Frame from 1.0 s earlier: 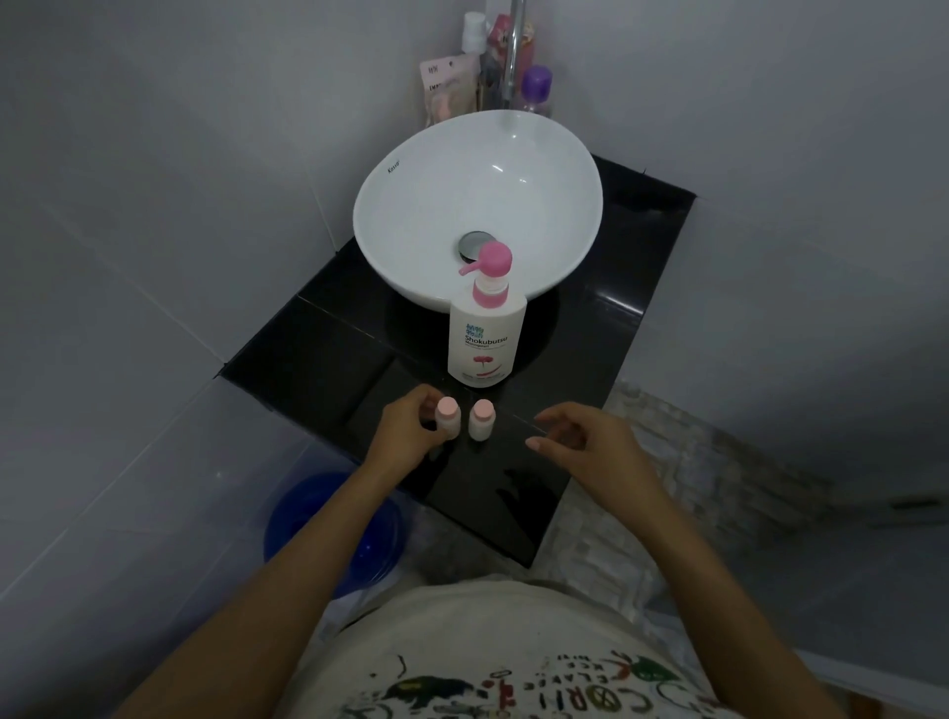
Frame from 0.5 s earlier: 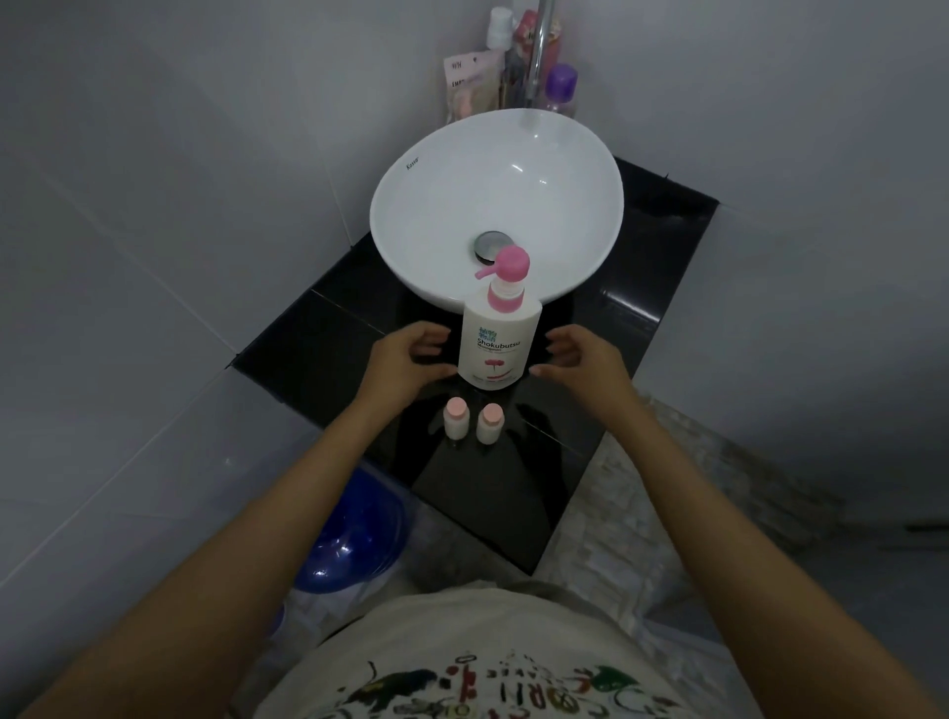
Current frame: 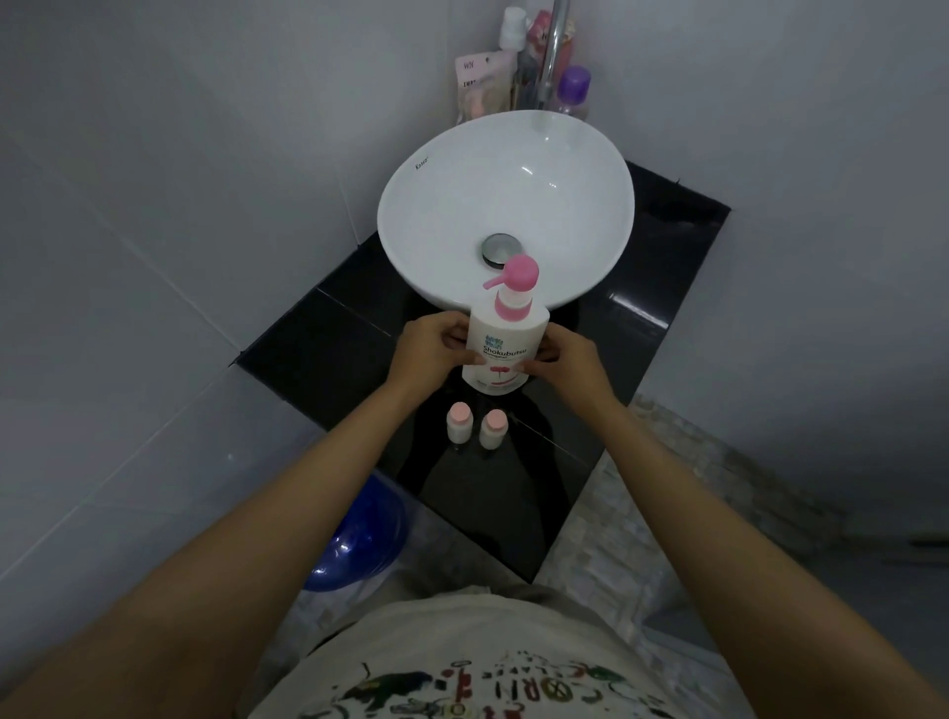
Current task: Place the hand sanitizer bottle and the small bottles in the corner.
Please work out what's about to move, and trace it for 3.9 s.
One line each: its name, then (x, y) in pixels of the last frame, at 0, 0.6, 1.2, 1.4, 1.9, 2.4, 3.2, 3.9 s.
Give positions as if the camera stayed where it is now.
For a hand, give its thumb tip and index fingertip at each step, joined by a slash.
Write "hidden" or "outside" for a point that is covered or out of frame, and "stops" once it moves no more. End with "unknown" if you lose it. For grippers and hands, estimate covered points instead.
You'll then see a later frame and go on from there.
white pump bottle with pink top: (504, 341) (380, 285) (268, 284) (260, 285) stops
small white bottle with pink cap: (460, 424) (460, 424) (460, 424) (460, 424) (460, 424) (460, 424) (458, 422) (342, 373)
small white bottle with pink cap: (494, 430) (494, 430) (494, 430) (494, 430) (494, 430) (494, 430) (492, 429) (401, 363)
left hand: (482, 362)/(480, 334) (369, 322)/(352, 300) (273, 315)/(247, 312) (263, 315)/(238, 314) (258, 314)/(230, 304) (346, 360)/(340, 347) (460, 442)/(467, 413) (350, 386)/(333, 362)
right hand: (516, 366)/(519, 335) (412, 314)/(406, 288) (299, 299)/(279, 269) (292, 296)/(273, 269) (289, 294)/(272, 266) (367, 320)/(368, 306) (495, 448)/(495, 422) (405, 382)/(401, 362)

